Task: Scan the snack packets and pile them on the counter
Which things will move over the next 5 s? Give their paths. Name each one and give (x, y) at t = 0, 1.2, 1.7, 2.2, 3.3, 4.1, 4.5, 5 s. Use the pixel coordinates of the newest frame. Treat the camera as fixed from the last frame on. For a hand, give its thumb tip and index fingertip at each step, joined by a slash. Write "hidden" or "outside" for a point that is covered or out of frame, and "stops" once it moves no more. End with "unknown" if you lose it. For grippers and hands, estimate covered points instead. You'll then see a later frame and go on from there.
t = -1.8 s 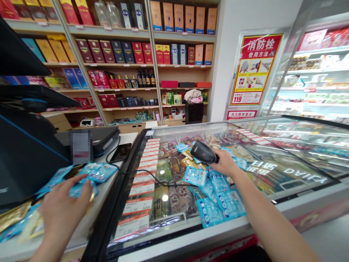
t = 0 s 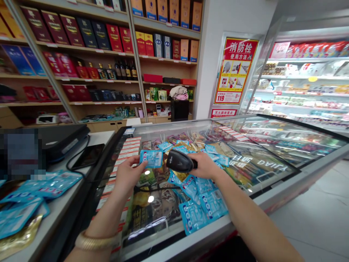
black barcode scanner: (179, 162) (195, 148) (194, 149) (197, 145) (207, 138) (174, 171) (172, 175) (174, 169)
blue snack packet: (151, 159) outside outside outside stops
gold snack packet: (179, 170) (179, 170) (179, 170) (179, 170) (174, 166) (144, 167) stops
left hand: (150, 160)/(146, 159) outside outside (68, 181)/(65, 174) (165, 161)/(160, 162) (140, 159)/(135, 161) stops
right hand: (187, 170)/(184, 166) (198, 158)/(197, 153) (197, 159)/(195, 152) (202, 155)/(199, 151) (210, 148)/(207, 142) (186, 179)/(177, 171) (183, 182)/(177, 176) (185, 177)/(178, 170)

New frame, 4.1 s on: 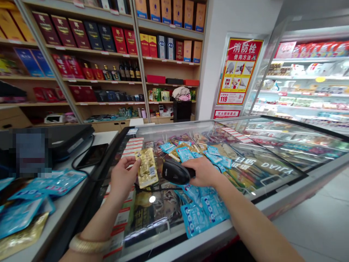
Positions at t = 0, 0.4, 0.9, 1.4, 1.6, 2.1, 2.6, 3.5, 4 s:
black barcode scanner: (176, 172) (174, 176) (176, 170) (209, 141) (211, 141) (207, 142) (206, 142) (190, 153) (179, 166)
gold snack packet: (147, 167) (146, 168) (144, 168) (67, 179) (15, 206) (31, 196) (22, 208) stops
blue snack packet: (185, 154) (185, 154) (185, 154) (185, 154) (185, 154) (185, 154) (185, 154) (149, 165) (150, 162)
left hand: (143, 160)/(138, 162) (142, 160)/(138, 162) (140, 160)/(136, 162) (65, 163)/(65, 164) (22, 182)/(21, 189) (42, 178)/(41, 176) (169, 176)/(169, 183) (144, 163)/(137, 162) (146, 164)/(140, 159)
right hand: (188, 180)/(179, 172) (185, 183)/(179, 177) (187, 179)/(180, 171) (211, 152)/(210, 146) (211, 151)/(211, 145) (209, 152)/(208, 146) (210, 153)/(207, 147) (196, 164)/(193, 159) (188, 174)/(185, 171)

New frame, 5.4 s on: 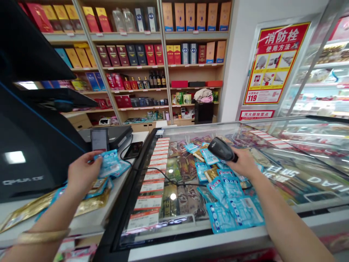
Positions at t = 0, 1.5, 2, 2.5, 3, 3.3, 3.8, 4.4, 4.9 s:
black barcode scanner: (221, 149) (220, 149) (213, 154) (205, 161) (204, 163) (204, 162) (213, 157) stops
blue snack packet: (107, 162) (103, 173) (103, 173) (103, 173) (103, 173) (103, 173) hidden hidden hidden
blue snack packet: (202, 171) (202, 171) (179, 157) (178, 155) (179, 155) (178, 155) (137, 152) (79, 175) (76, 190)
left hand: (103, 157)/(103, 154) (195, 163)/(194, 167) (171, 159)/(167, 161) (171, 160)/(168, 161) (172, 160)/(169, 161) (172, 160)/(168, 161) (125, 155)/(124, 157) (62, 180)/(60, 183) (66, 178)/(61, 179)
right hand: (226, 160)/(223, 153) (228, 160)/(223, 154) (221, 165)/(217, 161) (212, 171)/(211, 168) (211, 172)/(211, 168) (212, 171)/(211, 167) (219, 167)/(214, 161) stops

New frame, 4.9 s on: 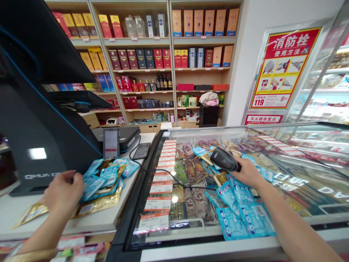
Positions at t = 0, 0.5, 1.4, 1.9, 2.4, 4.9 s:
black barcode scanner: (224, 159) (237, 150) (236, 149) (225, 156) (210, 171) (231, 152)
blue snack packet: (92, 186) (101, 183) hidden hidden hidden hidden
gold snack packet: hidden hidden (207, 158) (179, 159) (179, 152) (118, 169)
left hand: (82, 174)/(78, 176) (166, 159)/(164, 157) (210, 156)/(203, 157) (179, 165)/(173, 164) (179, 165)/(171, 164) (124, 166)/(121, 158)
right hand: (230, 170)/(225, 163) (242, 162)/(238, 156) (241, 161)/(240, 158) (230, 167)/(226, 161) (218, 180)/(214, 176) (236, 164)/(232, 156)

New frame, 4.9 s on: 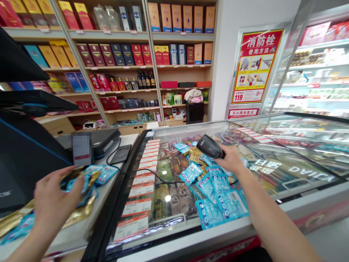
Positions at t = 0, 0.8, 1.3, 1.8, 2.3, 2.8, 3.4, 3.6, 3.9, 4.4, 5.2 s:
black barcode scanner: (210, 147) (217, 142) (197, 159) (192, 164) (201, 156) (209, 150) (211, 149) (211, 146) (219, 141) (221, 139) (210, 145)
blue snack packet: (191, 173) (190, 168) (170, 158) (169, 159) (164, 158) (72, 176) (66, 178) (63, 176) stops
blue snack packet: (206, 186) (206, 186) (206, 186) (206, 186) (206, 186) (206, 186) (206, 186) (206, 186) (206, 186) (203, 183) (174, 159)
left hand: (95, 174)/(92, 166) (186, 176)/(182, 168) (169, 161)/(167, 161) (169, 161)/(167, 161) (165, 159)/(162, 157) (71, 175)/(68, 172) (69, 178)/(60, 173) (96, 173)/(94, 165) (172, 179)/(173, 176) (203, 184)/(197, 182) (169, 160)/(163, 163)
right hand: (214, 157)/(211, 151) (220, 152)/(218, 147) (206, 167)/(199, 160) (202, 171)/(197, 164) (208, 165)/(202, 158) (214, 159)/(210, 154) (215, 158)/(211, 151) (216, 156)/(214, 152) (222, 152)/(219, 145) (223, 150)/(221, 144) (215, 156)/(212, 151)

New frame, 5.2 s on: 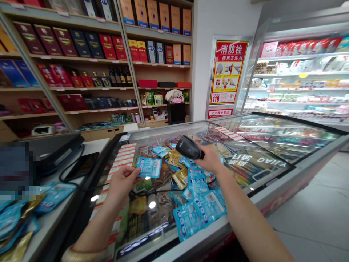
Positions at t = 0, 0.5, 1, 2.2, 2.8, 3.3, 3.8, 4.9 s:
black barcode scanner: (189, 148) (174, 166) (173, 166) (182, 159) (192, 147) (204, 138) (200, 141) (168, 175)
blue snack packet: (149, 167) (145, 165) (144, 165) outside outside stops
gold snack packet: (181, 178) (181, 178) (181, 178) (181, 178) (181, 178) (182, 178) (174, 178) (130, 165)
left hand: (143, 168)/(136, 173) (139, 168)/(132, 171) (139, 168)/(133, 172) outside (84, 189)/(79, 184) (178, 173)/(178, 177) (170, 176)/(168, 172) (133, 176)/(128, 170)
right hand: (193, 158)/(191, 154) (183, 174)/(177, 169) (182, 175)/(178, 169) (189, 168)/(184, 163) (198, 157)/(195, 152) (207, 149)/(206, 145) (203, 151)/(201, 144) (177, 183)/(173, 176)

